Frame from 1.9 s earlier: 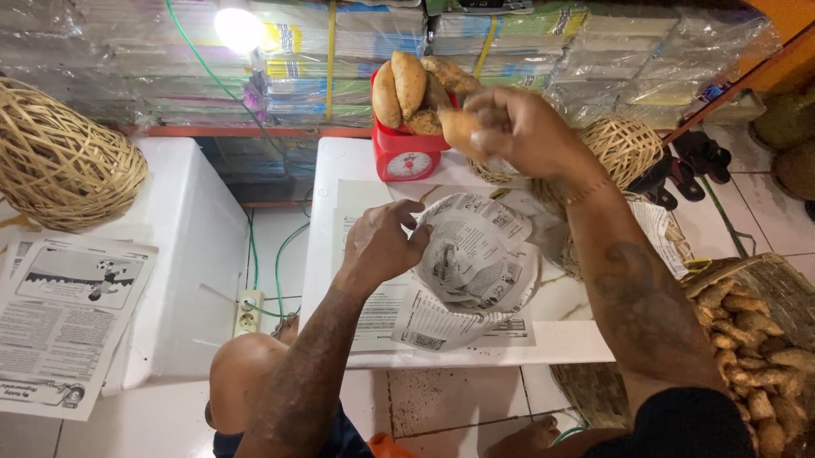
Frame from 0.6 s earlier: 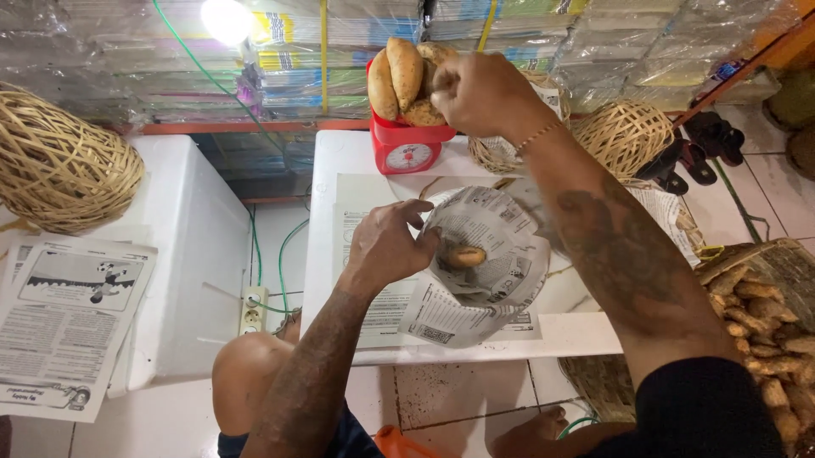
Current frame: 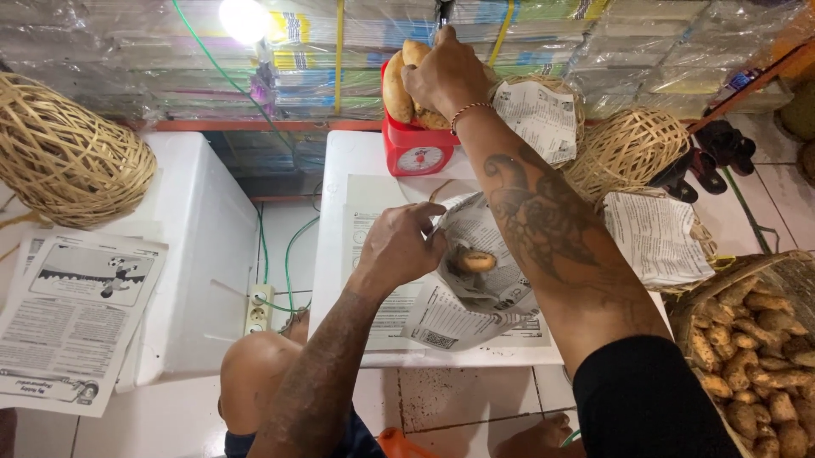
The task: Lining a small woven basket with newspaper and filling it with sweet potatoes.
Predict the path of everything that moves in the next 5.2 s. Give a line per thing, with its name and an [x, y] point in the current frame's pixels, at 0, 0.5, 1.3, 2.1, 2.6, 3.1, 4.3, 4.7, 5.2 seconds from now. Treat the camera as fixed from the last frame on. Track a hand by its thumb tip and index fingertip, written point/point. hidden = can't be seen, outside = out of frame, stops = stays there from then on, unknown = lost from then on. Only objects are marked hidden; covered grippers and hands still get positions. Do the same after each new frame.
tapered orange sweet potato: [415, 57] [433, 39] [469, 250] [465, 250] [478, 242] stops
dirt-patched sweet potato: [467, 65] [467, 65] [467, 65] [467, 65] [467, 65] [467, 65] [463, 53] [506, 69] [486, 273]
right hand: [404, 68]/[439, 43] [431, 43]/[448, 35] [478, 263]/[470, 237] [474, 269]/[473, 241] [478, 238]/[490, 226] [464, 56]/[471, 34] [469, 55]/[468, 33] [521, 57]/[505, 31] [489, 289]/[487, 272]

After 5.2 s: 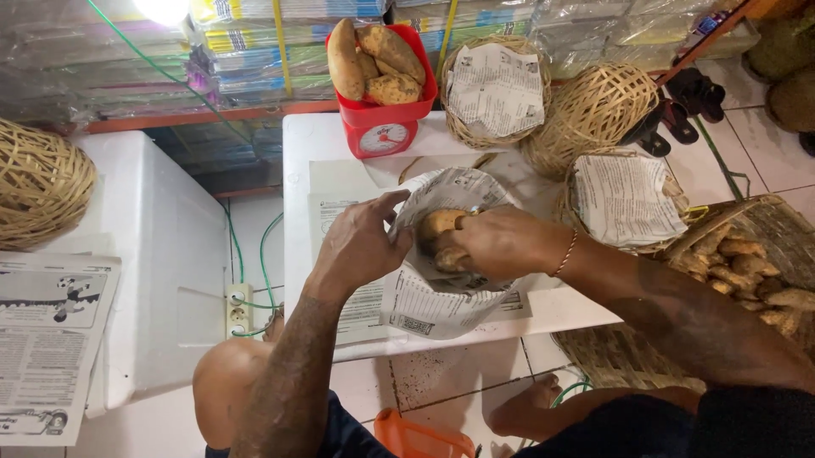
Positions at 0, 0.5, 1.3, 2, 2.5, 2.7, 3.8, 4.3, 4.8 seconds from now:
long brown sweet potato: [392, 51] [392, 51] [392, 51] [379, 39] [380, 36] [383, 35] [438, 251] [444, 266] [443, 274]
right hand: [459, 270]/[457, 252] [460, 261]/[450, 255] [441, 152]/[445, 152] [385, 46]/[389, 19] [387, 47]/[384, 18] [387, 45]/[390, 18] [447, 262]/[448, 237] [450, 277]/[427, 259] [461, 287]/[467, 278]

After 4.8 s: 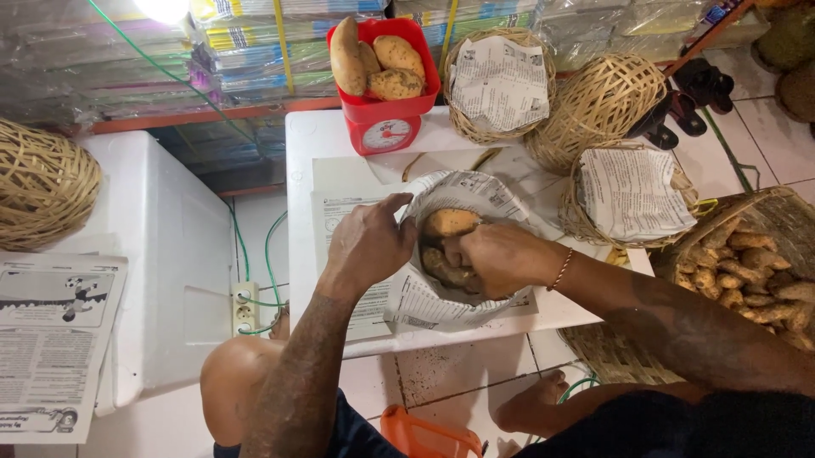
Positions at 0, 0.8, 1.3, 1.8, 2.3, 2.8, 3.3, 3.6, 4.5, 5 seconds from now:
long pale orange sweet potato: [348, 56] [348, 56] [339, 53] [344, 53] [343, 39] [433, 116] [443, 243] [428, 240] [424, 241] [421, 240]
left hand: [409, 220]/[410, 201] [410, 217]/[411, 202] [408, 217]/[407, 199] [407, 220]/[407, 203] [405, 220]/[406, 204] [405, 219]/[407, 202] [405, 218]/[405, 204] [404, 220]/[405, 206] [407, 221]/[405, 205] [401, 216]/[400, 216]
right hand: [467, 284]/[472, 275] [464, 243]/[463, 237] [320, 60]/[356, 33] [323, 49]/[363, 26] [332, 20]/[357, 15] [444, 119]/[412, 90] [440, 253]/[441, 221] [410, 248]/[429, 206] [430, 226]/[427, 231] [391, 90]/[382, 40]

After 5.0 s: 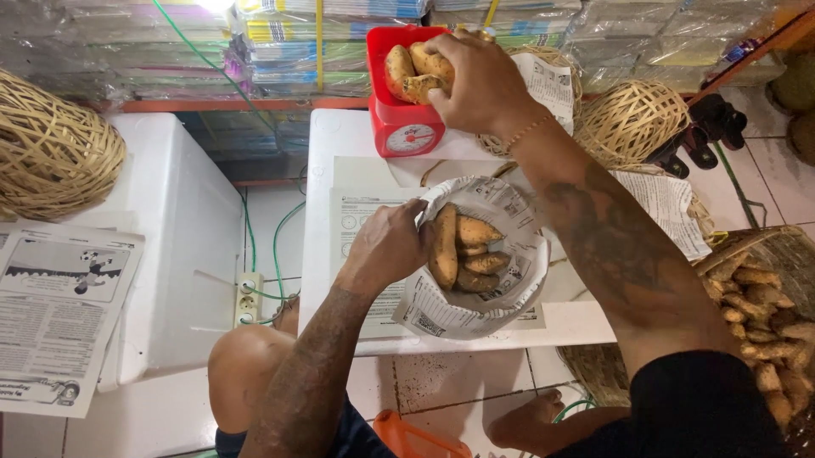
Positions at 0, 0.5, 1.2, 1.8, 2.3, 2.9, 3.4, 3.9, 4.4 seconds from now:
stubby blotchy sweet potato: [425, 89] [421, 80] [450, 28] [484, 229] [475, 225] [470, 244] stops
right hand: [431, 95]/[427, 47] [418, 85]/[416, 64] outside [481, 258]/[477, 201] [480, 244]/[481, 213] [477, 255]/[482, 233] [470, 262]/[476, 224] [462, 257]/[478, 222] [474, 241]/[482, 229]

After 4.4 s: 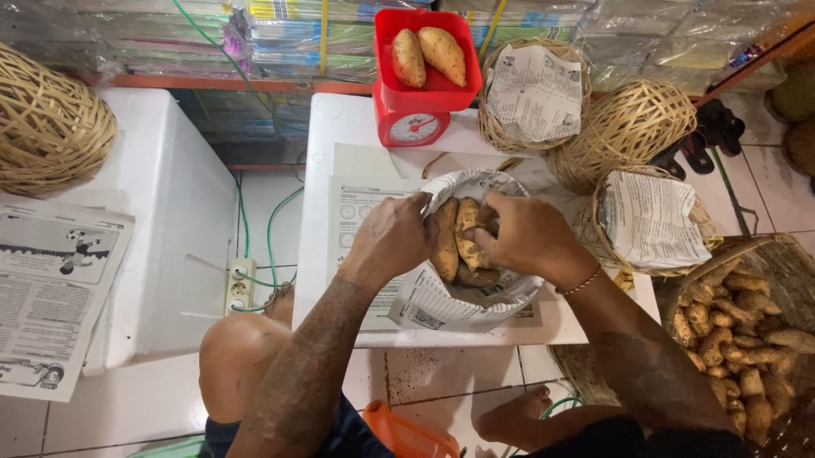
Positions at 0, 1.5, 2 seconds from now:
short yellowish sweet potato: [407, 59] [419, 21] [510, 216]
right hand: [477, 236]/[486, 225] [423, 2]/[436, 9] [503, 232]/[507, 193]

